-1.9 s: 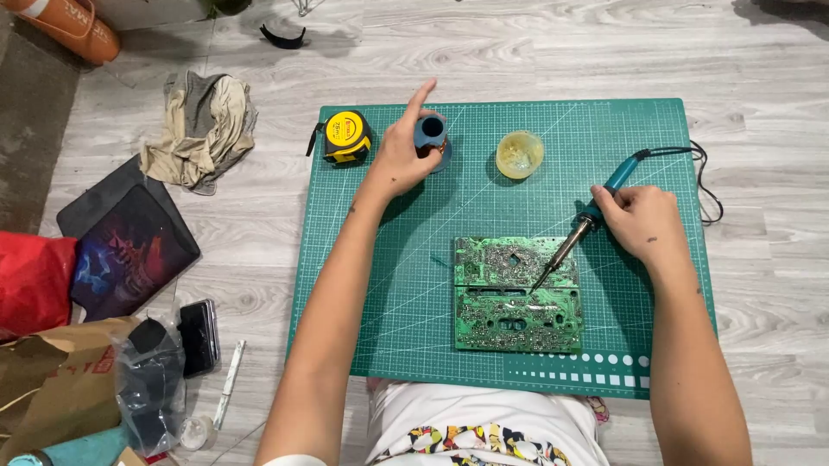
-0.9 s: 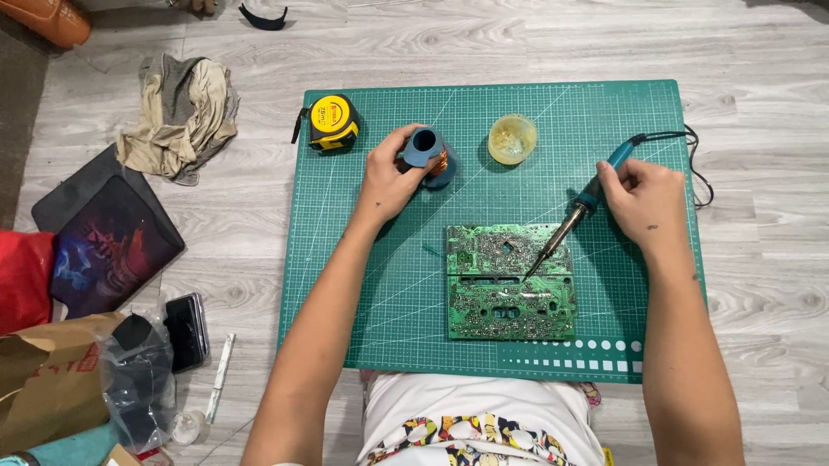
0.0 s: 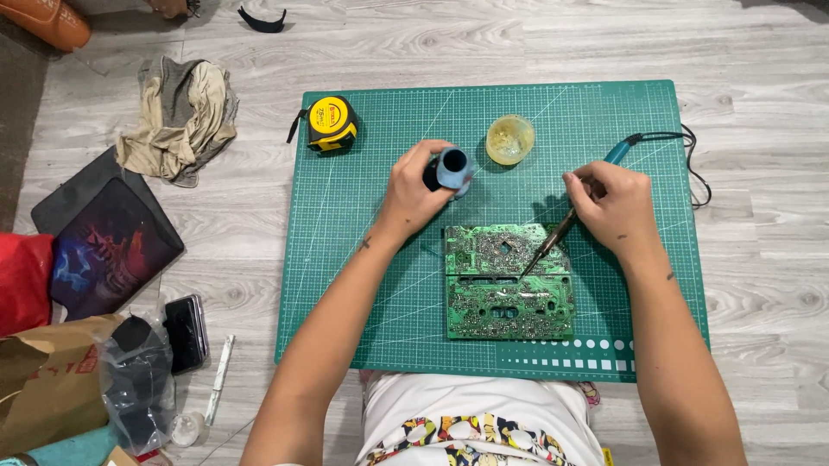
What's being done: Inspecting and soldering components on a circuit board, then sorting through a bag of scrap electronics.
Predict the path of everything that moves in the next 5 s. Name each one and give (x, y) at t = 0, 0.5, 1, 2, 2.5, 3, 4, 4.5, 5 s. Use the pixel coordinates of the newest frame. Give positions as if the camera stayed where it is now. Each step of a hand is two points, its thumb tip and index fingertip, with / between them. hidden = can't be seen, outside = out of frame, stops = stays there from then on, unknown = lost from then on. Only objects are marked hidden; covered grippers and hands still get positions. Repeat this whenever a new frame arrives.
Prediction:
blue spool of copper wire: (448, 171) (442, 171) (446, 177) (444, 179) (445, 174) (458, 177) (489, 169) (496, 179) (498, 187)
left hand: (467, 178)/(455, 150) (460, 193)/(451, 133) (460, 187)/(462, 154) (462, 190)/(457, 141) (463, 193)/(460, 146) (422, 166)/(443, 137) (458, 176)/(465, 159) (468, 178)/(466, 143) (474, 196)/(475, 145)
right hand: (570, 175)/(574, 179) (576, 173)/(577, 181) (572, 177)/(575, 184) (528, 192)/(526, 185) (464, 200)/(469, 159) (467, 215)/(471, 152) (516, 181)/(501, 155) (512, 180)/(482, 181) (508, 192)/(482, 205)

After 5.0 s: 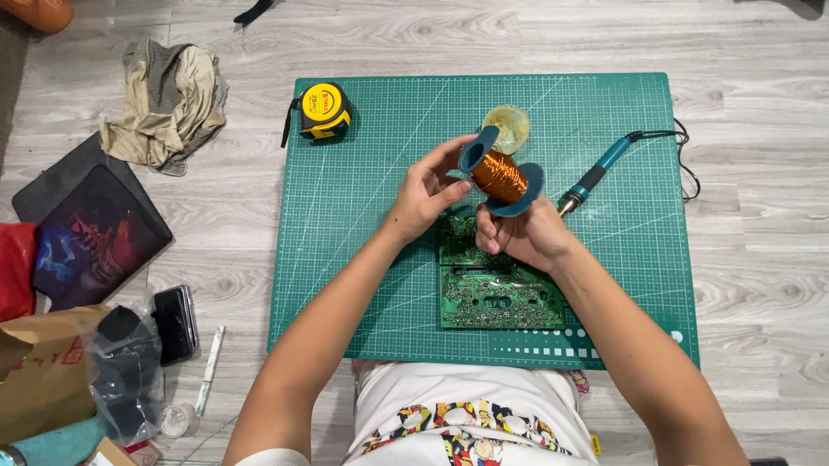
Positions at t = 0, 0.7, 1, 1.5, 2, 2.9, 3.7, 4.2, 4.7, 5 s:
blue spool of copper wire: (499, 176) (479, 179) (463, 168) (452, 162) (427, 143) (405, 130) (392, 128) (395, 123) stops
teal soldering iron: (576, 194) (576, 194) (576, 194) (576, 194) (576, 194) (576, 194) (576, 194) (581, 187) (589, 146) (595, 149)
left hand: (476, 185)/(477, 134) (481, 202)/(491, 166) (471, 180)/(475, 157) (449, 163)/(475, 142) (462, 174)/(442, 117) (430, 146)/(401, 131) (414, 160)/(369, 91) (409, 154)/(356, 92) (433, 213)/(417, 218) (441, 216)/(436, 226)
right hand: (508, 182)/(483, 195) (485, 203)/(466, 224) (532, 176)/(517, 152) (531, 160)/(507, 163) (539, 166)/(509, 165) (562, 148)/(534, 152) (624, 126)/(605, 134) (583, 171)/(585, 162) (587, 162)/(629, 134) (606, 150)/(604, 136)

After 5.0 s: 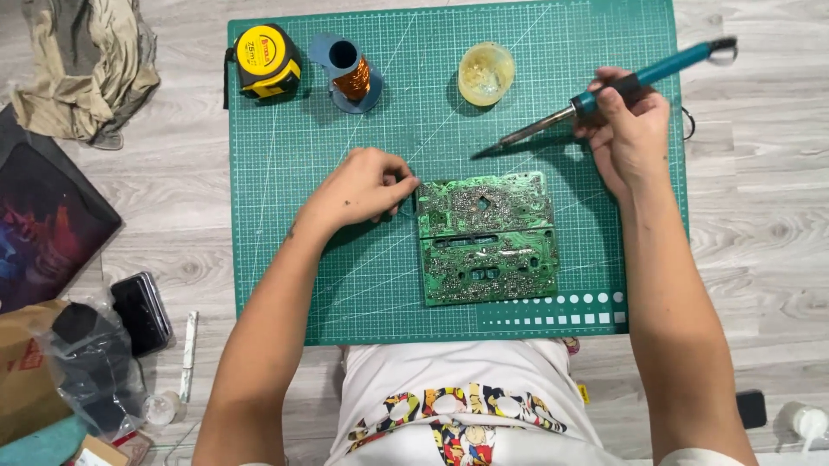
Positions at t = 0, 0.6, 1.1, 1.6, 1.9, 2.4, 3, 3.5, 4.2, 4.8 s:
teal soldering iron: (593, 101) (603, 125) (607, 141) (617, 134) (620, 135) (623, 130) (622, 129) (646, 135) (576, 165) (596, 151)
green circuit board: (486, 238) (486, 235) (448, 213) (448, 210) (447, 210) (450, 212) (449, 215) (455, 217) (483, 237) (482, 236)
left hand: (412, 184)/(407, 195) (413, 182)/(406, 196) (376, 161)/(369, 175) (377, 160)/(373, 172) (376, 160)/(374, 172) (379, 160)/(374, 173) (380, 159)/(376, 172) (386, 153)/(385, 163) (404, 177)/(408, 186) (405, 178)/(408, 175)
right hand: (603, 91)/(600, 73) (579, 132)/(571, 101) (586, 126)/(566, 125) (607, 114)/(585, 123) (608, 112)/(586, 124) (615, 106)/(592, 118) (611, 107)/(590, 120) (631, 111)/(609, 119) (558, 145)/(548, 152) (586, 130)/(573, 140)

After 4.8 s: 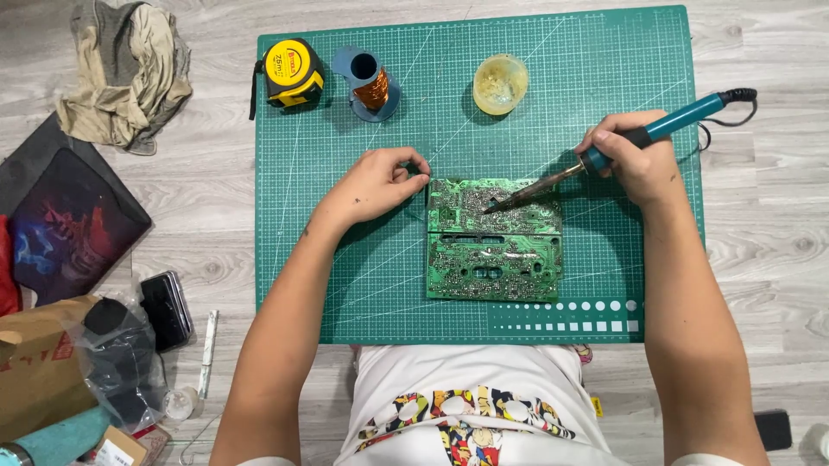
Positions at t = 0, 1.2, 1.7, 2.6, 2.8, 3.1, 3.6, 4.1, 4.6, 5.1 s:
teal soldering iron: (606, 153) (622, 140) (631, 131) (635, 131) (625, 137) (624, 137) (628, 135) (633, 132) (630, 134) (632, 127)
green circuit board: (494, 239) (493, 236) (476, 218) stops
left hand: (420, 181)/(422, 179) (445, 311)/(492, 192) (460, 258)/(465, 152) (421, 160)/(418, 131) (421, 154)/(419, 135) (419, 161)/(423, 143) (414, 163)/(424, 146) (416, 165)/(426, 149) (415, 167)/(426, 138) (420, 165)/(427, 140)
right hand: (598, 136)/(585, 146) (611, 124)/(602, 132) (599, 143)/(604, 131) (604, 140)/(606, 130) (591, 152)/(589, 146) (593, 149)/(591, 141) (598, 150)/(597, 142) (602, 148)/(603, 143) (602, 147)/(603, 144) (600, 139)/(599, 135)

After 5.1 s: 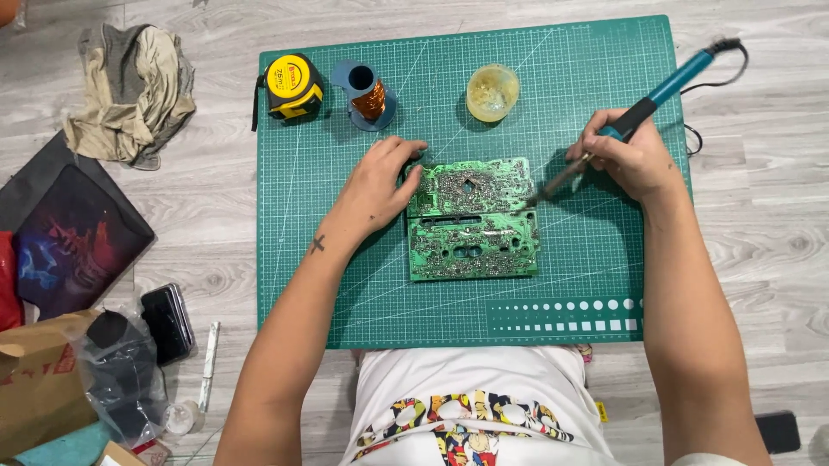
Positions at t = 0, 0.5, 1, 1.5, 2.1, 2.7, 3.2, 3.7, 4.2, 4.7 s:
teal soldering iron: (618, 131) (614, 136) (612, 133) (611, 135) (611, 135) (612, 139) (613, 138) (612, 138) (611, 142) (607, 146)
right hand: (589, 143)/(587, 140) (583, 146)/(589, 153) (582, 143)/(584, 147) (583, 145)/(585, 149) (582, 145)/(583, 150) (582, 148)/(586, 155) (581, 148)/(586, 155) (582, 145)/(586, 155) (579, 153)/(583, 161) (580, 155)/(583, 162)

